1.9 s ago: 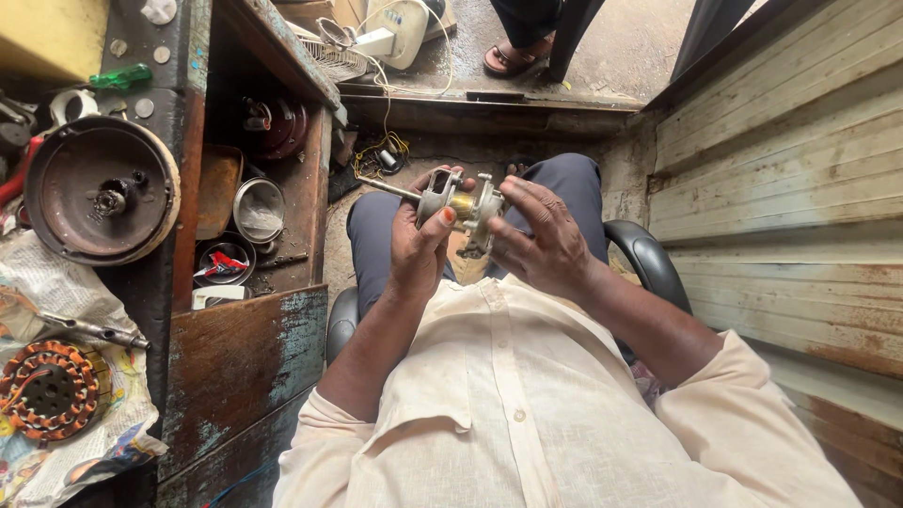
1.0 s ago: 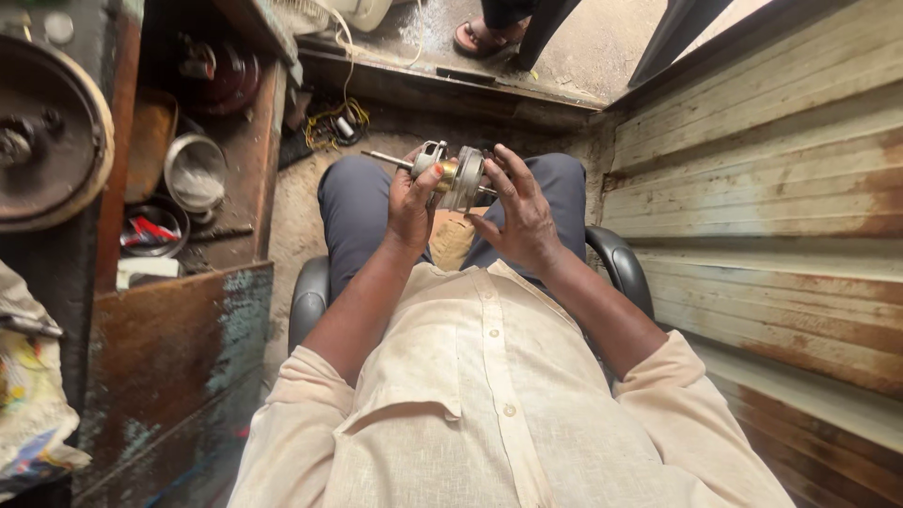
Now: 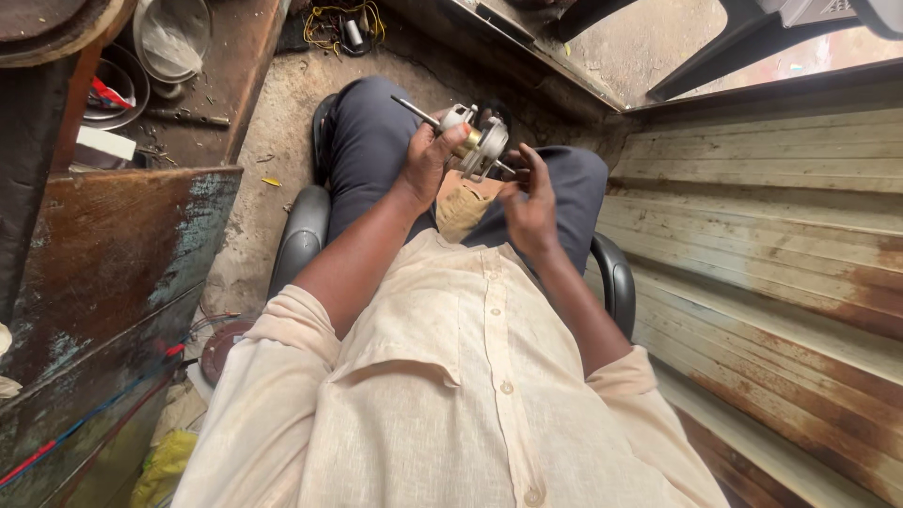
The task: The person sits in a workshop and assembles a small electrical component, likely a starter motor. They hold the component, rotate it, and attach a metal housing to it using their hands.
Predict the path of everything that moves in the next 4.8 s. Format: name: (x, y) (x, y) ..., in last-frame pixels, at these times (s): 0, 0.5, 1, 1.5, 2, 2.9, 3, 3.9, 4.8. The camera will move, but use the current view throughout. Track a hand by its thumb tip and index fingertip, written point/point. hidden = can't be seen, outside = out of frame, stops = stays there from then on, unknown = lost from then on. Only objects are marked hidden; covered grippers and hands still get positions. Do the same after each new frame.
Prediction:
small metal motor assembly with shaft: (471, 141) (474, 158) stops
left hand: (461, 134)/(467, 120) (471, 142)/(468, 136) (468, 141)/(466, 131) (468, 140)/(465, 134) stops
right hand: (500, 187)/(522, 150) (469, 198)/(508, 150) (486, 192)/(508, 152) (471, 198)/(509, 150) (495, 184)/(508, 157) (478, 201)/(505, 158) (486, 198)/(503, 173) (475, 198)/(501, 159) (467, 202)/(502, 156)

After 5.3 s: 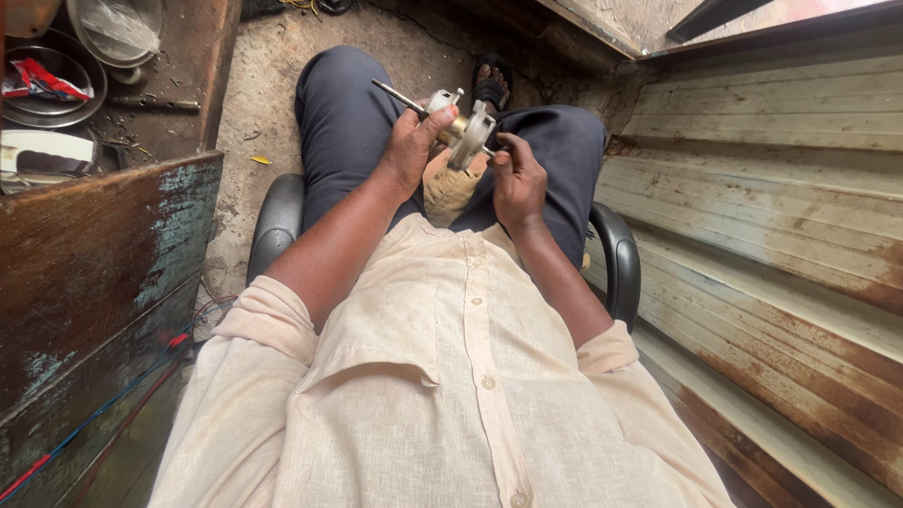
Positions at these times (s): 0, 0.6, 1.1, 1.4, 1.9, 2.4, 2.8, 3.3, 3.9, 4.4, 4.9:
left hand: (450, 110)/(452, 105) (449, 110)/(453, 104) (449, 111)/(449, 105) (450, 111)/(451, 105) (450, 114)/(457, 111) (454, 115)/(460, 113) (456, 114)/(462, 114) (460, 114)/(468, 115) (457, 108)/(463, 107) (453, 98)/(463, 104) (452, 90)/(460, 100)
right hand: (493, 150)/(498, 136) (460, 170)/(495, 121) (468, 172)/(492, 125) (483, 153)/(490, 134) (461, 175)/(495, 126) (485, 162)/(520, 121) (468, 176)/(508, 126) (487, 160)/(495, 140) (477, 166)/(508, 125) (485, 149)/(510, 115) (472, 161)/(510, 114)

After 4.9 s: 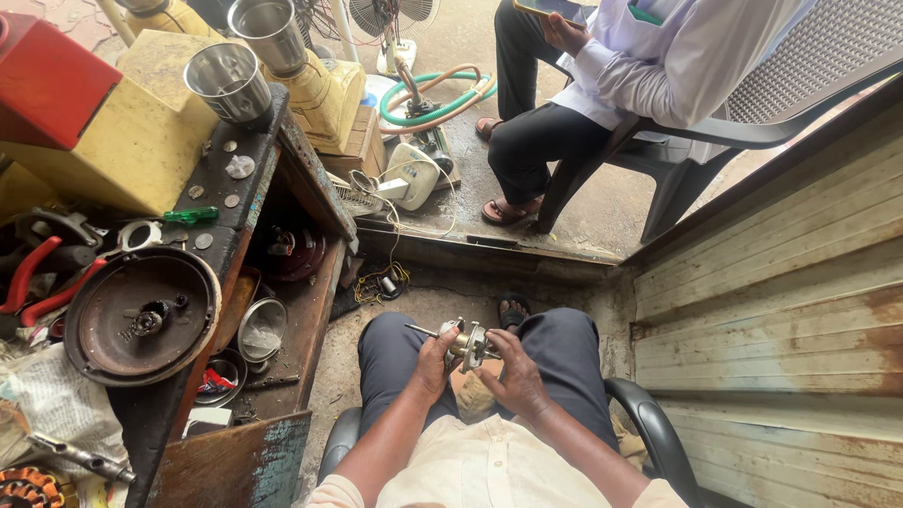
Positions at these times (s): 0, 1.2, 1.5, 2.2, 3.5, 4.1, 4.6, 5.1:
right hand: (476, 370)/(489, 332) (485, 357)/(497, 350) (471, 376)/(484, 335) (485, 357)/(498, 330) (479, 373)/(495, 334) (485, 377)/(481, 340) (482, 369)/(498, 340) (482, 370)/(495, 337)

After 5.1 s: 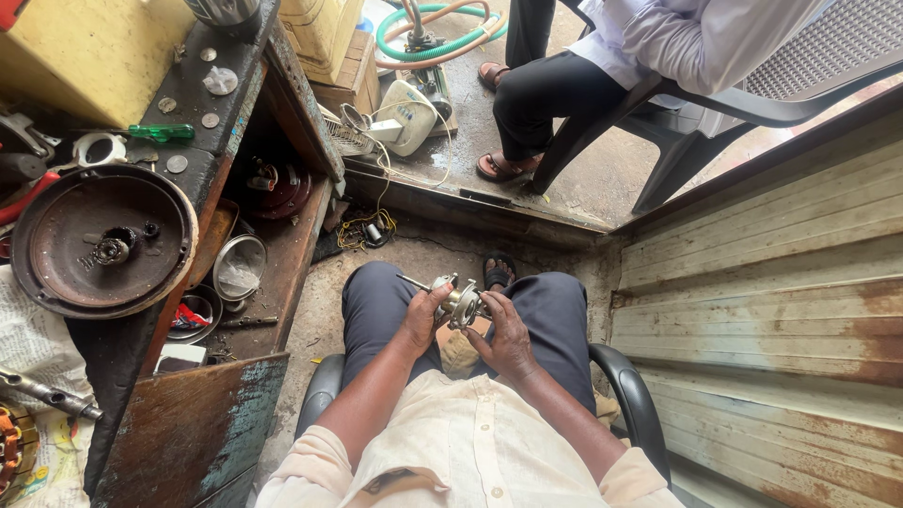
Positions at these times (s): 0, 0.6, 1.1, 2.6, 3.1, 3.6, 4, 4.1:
right hand: (470, 325)/(487, 293) (467, 335)/(484, 296) (475, 332)/(484, 304) (476, 334)/(487, 297) (475, 331)/(496, 296) (475, 336)/(490, 295) (497, 320)/(495, 314) (492, 324)/(499, 305)

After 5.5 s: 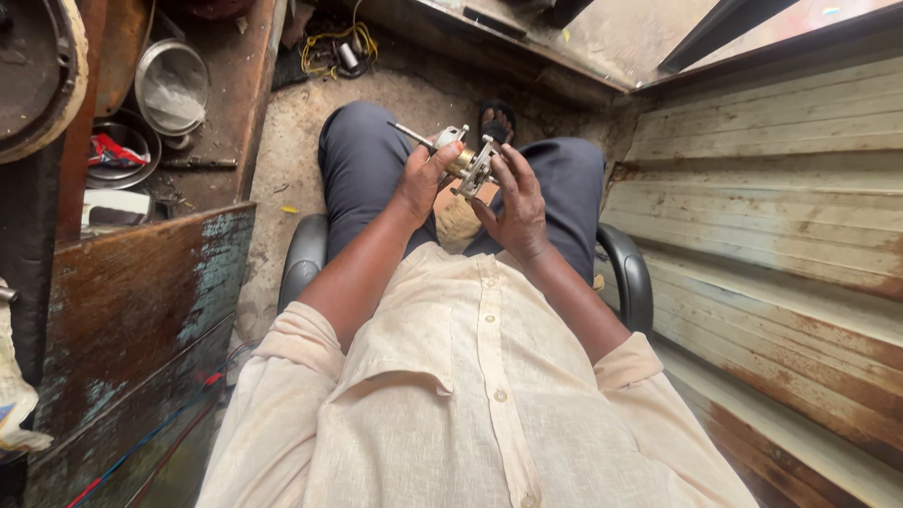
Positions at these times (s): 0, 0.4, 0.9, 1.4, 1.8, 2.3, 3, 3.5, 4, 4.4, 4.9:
right hand: (473, 199)/(493, 153) (503, 150)/(491, 154) (477, 194)/(514, 139) (465, 192)/(502, 127) (468, 194)/(500, 124) (466, 197)/(502, 128) (473, 194)/(502, 140) (511, 171)/(500, 159) (484, 195)/(485, 168) (508, 173)/(498, 162) (483, 189)/(521, 129)

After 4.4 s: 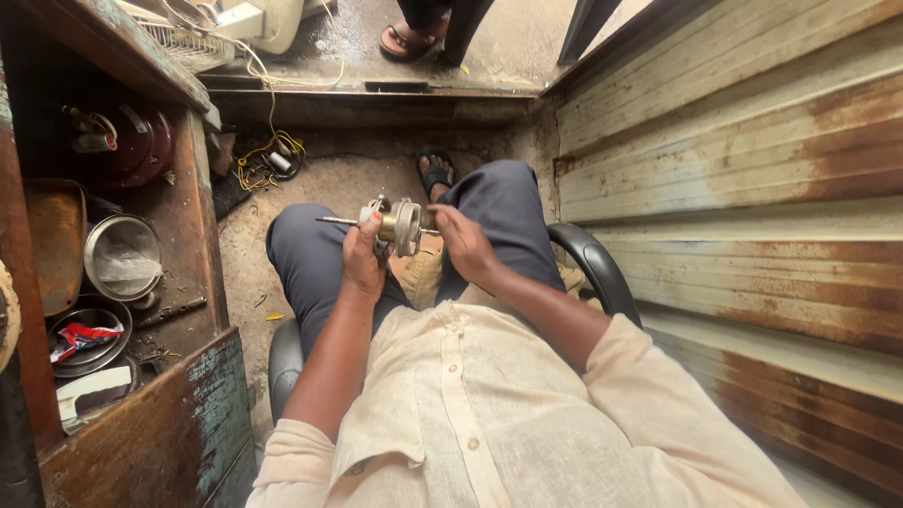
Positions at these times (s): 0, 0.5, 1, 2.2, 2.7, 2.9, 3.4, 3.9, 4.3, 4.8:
small metal motor assembly with shaft: (391, 227) (393, 209) (389, 169) (377, 165) stops
left hand: (373, 213)/(390, 211) (374, 197)/(388, 195) (376, 162)/(378, 161) (360, 168)/(368, 170) (359, 166)/(367, 171) (364, 166)/(373, 170) stops
right hand: (432, 216)/(423, 208) (412, 241)/(418, 180) (398, 174)/(406, 153) (383, 179)/(401, 135) stops

